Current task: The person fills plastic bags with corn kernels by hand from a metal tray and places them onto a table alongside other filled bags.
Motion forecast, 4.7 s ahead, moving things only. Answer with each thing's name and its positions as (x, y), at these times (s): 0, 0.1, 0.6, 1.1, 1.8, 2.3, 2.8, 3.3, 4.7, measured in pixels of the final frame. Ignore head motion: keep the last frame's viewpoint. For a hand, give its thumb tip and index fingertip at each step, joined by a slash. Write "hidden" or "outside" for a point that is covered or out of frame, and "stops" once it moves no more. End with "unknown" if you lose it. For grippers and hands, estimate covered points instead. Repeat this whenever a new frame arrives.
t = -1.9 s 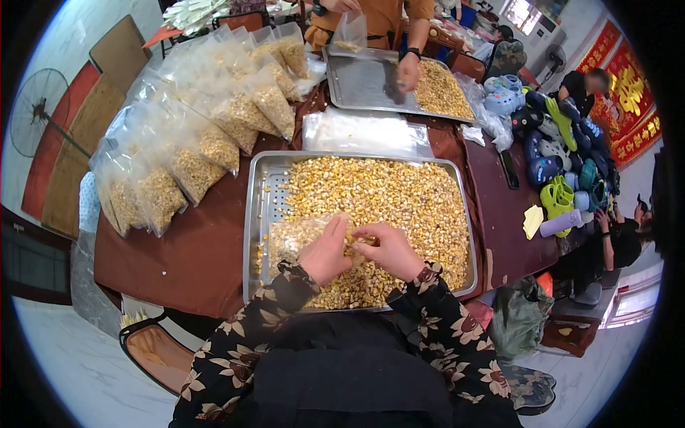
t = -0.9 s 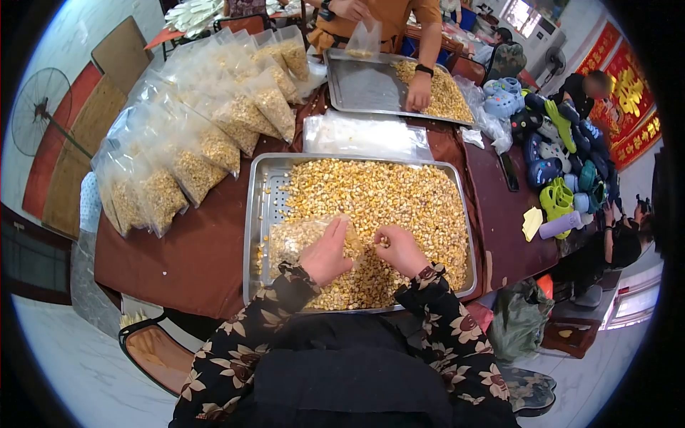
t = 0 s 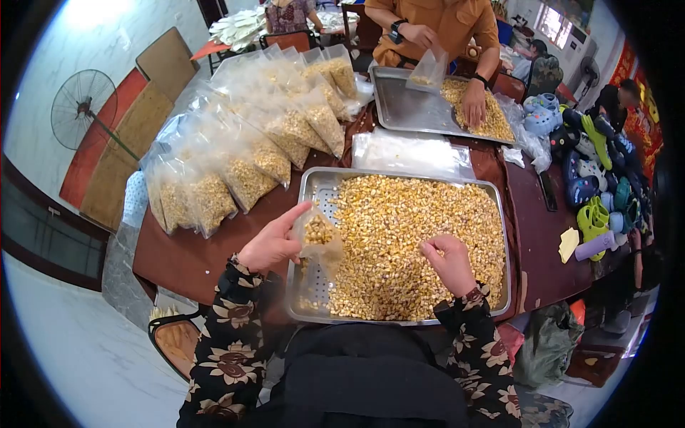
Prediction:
clear plastic bag filled with corn: (319, 238) (321, 236) (329, 235) (332, 235) (322, 231) (312, 238) (230, 249) (155, 242) (175, 209)
left hand: (298, 246)/(308, 205) (301, 246)/(311, 206) (311, 247)/(320, 207) (314, 249)/(318, 214) (292, 227)/(294, 200) (271, 229)/(289, 219) (177, 244)/(188, 244) (129, 232)/(138, 236) (164, 224)/(158, 225)
right hand: (427, 247)/(427, 243) (424, 249)/(422, 247) (351, 247)/(358, 236) (332, 254)/(343, 247) (338, 252)/(339, 250) (335, 242)/(332, 244) (255, 241)/(254, 243) (250, 257)/(253, 264) (290, 247)/(299, 259)

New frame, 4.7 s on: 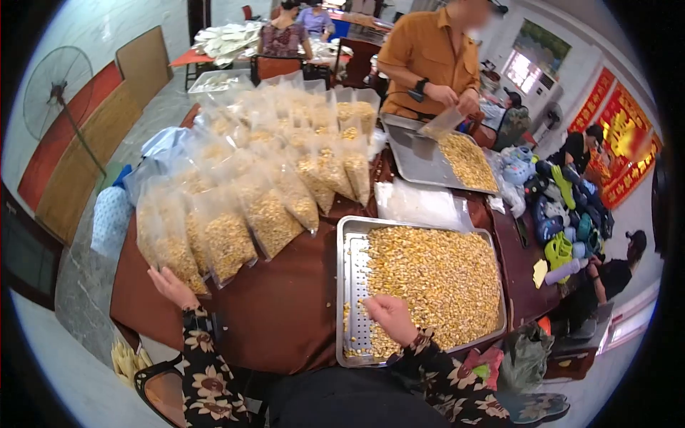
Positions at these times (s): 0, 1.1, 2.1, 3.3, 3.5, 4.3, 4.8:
clear plastic zip bag: hidden (415, 199) (398, 301) (433, 313) (438, 317) (427, 331) (428, 336)
left hand: (164, 268)/(152, 267) (250, 310)/(244, 301) (374, 314)/(370, 299) (387, 315)/(380, 297) (380, 313)/(368, 300) (448, 317)/(442, 322) (449, 321)/(445, 327)
right hand: (366, 304)/(370, 314) (402, 219)/(412, 221) (395, 342)/(390, 334) (471, 313)/(465, 317) (468, 315)/(463, 317) (445, 327)/(435, 326) (453, 323)/(442, 330)

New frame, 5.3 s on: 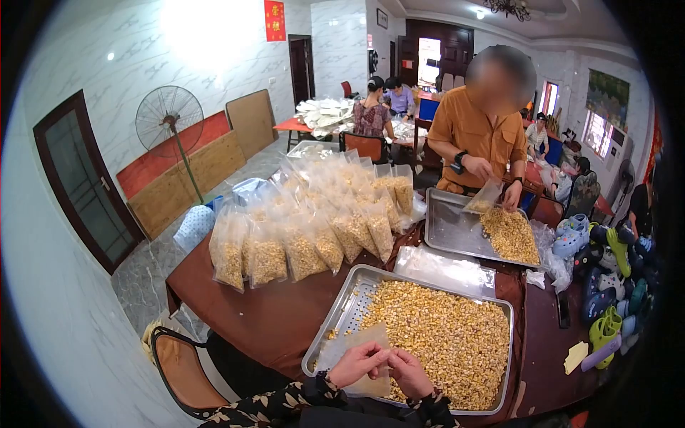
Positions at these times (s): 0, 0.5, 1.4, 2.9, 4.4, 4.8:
clear plastic zip bag: (359, 356) (360, 357) (360, 358) (342, 341) (363, 351) (381, 361)
left hand: (385, 352)/(385, 359) (385, 352)/(385, 359) (388, 356)/(386, 361) (360, 373)/(367, 372) (375, 342)/(380, 342) (402, 348)/(406, 349)

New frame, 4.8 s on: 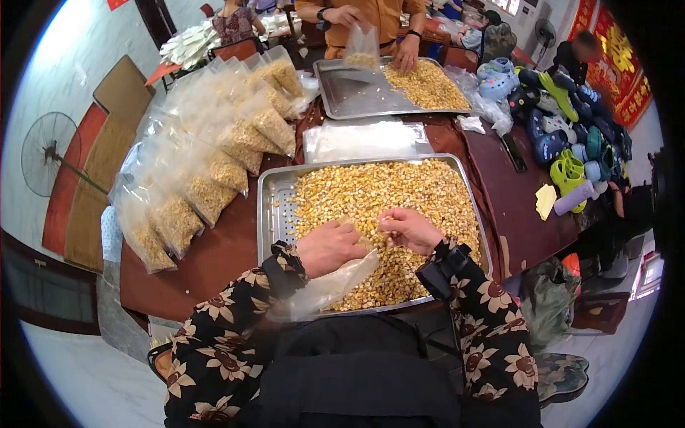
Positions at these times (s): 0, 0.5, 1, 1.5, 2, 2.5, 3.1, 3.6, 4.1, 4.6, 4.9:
clear plastic zip bag: (334, 280) (328, 286) (324, 283) (328, 285) (320, 283) (318, 282) (324, 282) (323, 282) (328, 284) (329, 288) (332, 289)
left hand: (350, 255)/(355, 254) (341, 262)/(347, 260) (334, 260)/(341, 258) (339, 259)/(348, 256) (325, 258)/(334, 253) (324, 257)/(333, 252) (328, 257)/(340, 251) (331, 259)/(338, 254) (334, 259)/(343, 255) (338, 264)/(345, 259) (342, 265)/(349, 260)
right hand: (382, 223)/(379, 223) (356, 253)/(349, 250) (376, 236)/(370, 226) (348, 241)/(346, 243) (341, 233)/(339, 232) (357, 232)/(348, 223) (343, 240)/(340, 241) (373, 246)/(364, 224) (355, 232)/(352, 232) (373, 241)/(372, 220) (374, 247)/(371, 229)

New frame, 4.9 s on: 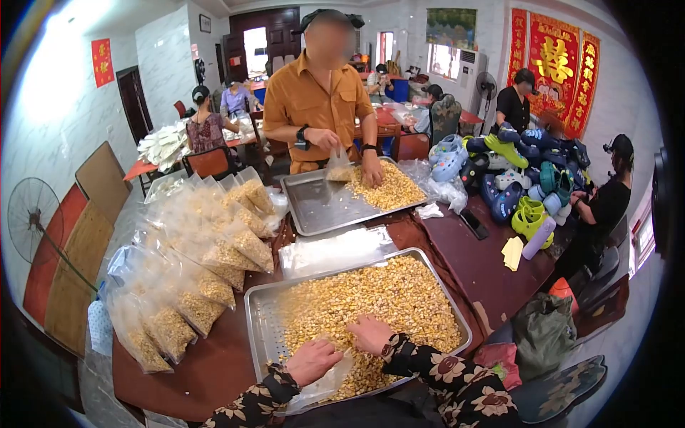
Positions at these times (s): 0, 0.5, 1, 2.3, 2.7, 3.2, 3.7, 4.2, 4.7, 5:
right hand: (356, 343)/(351, 329) (340, 337)/(341, 337) (338, 347)/(329, 347) (333, 351)/(329, 348) (364, 338)/(363, 322) (362, 334)/(360, 331) (335, 356)/(332, 353) (374, 344)/(384, 329) (360, 334)/(363, 329) (361, 331)/(362, 328)

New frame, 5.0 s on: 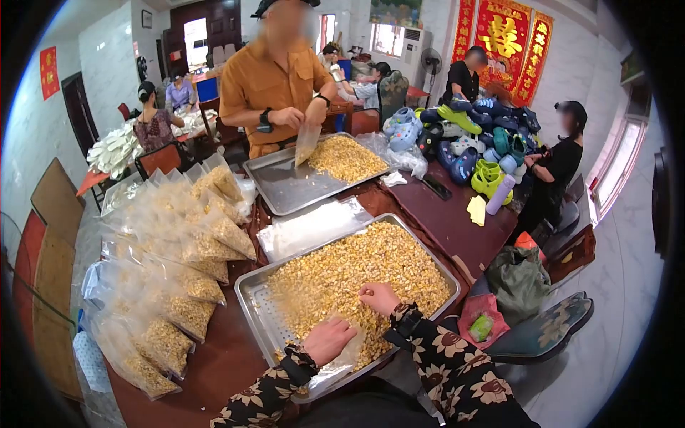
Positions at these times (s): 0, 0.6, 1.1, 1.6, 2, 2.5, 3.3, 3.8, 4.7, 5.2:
clear plastic zip bag: (339, 362) (348, 357) (352, 363) (358, 357) (358, 356) (359, 349) (359, 348) (359, 347) (360, 345) (355, 338)
left hand: (345, 338)/(350, 334) (348, 340)/(352, 334) (356, 341)/(357, 335) (351, 329)/(346, 330) (351, 337)/(344, 334) (353, 336)/(339, 321) (354, 335)/(340, 322) (351, 332)/(339, 321) (353, 331)/(340, 318) (350, 330)/(334, 315)
right hand: (362, 296)/(361, 293) (334, 322)/(330, 323) (341, 335)/(335, 332) (344, 339)/(335, 336) (356, 334)/(342, 333) (349, 299)/(346, 297) (358, 300)/(355, 299) (353, 329)/(344, 328) (364, 310)/(359, 305) (360, 298)/(356, 295)

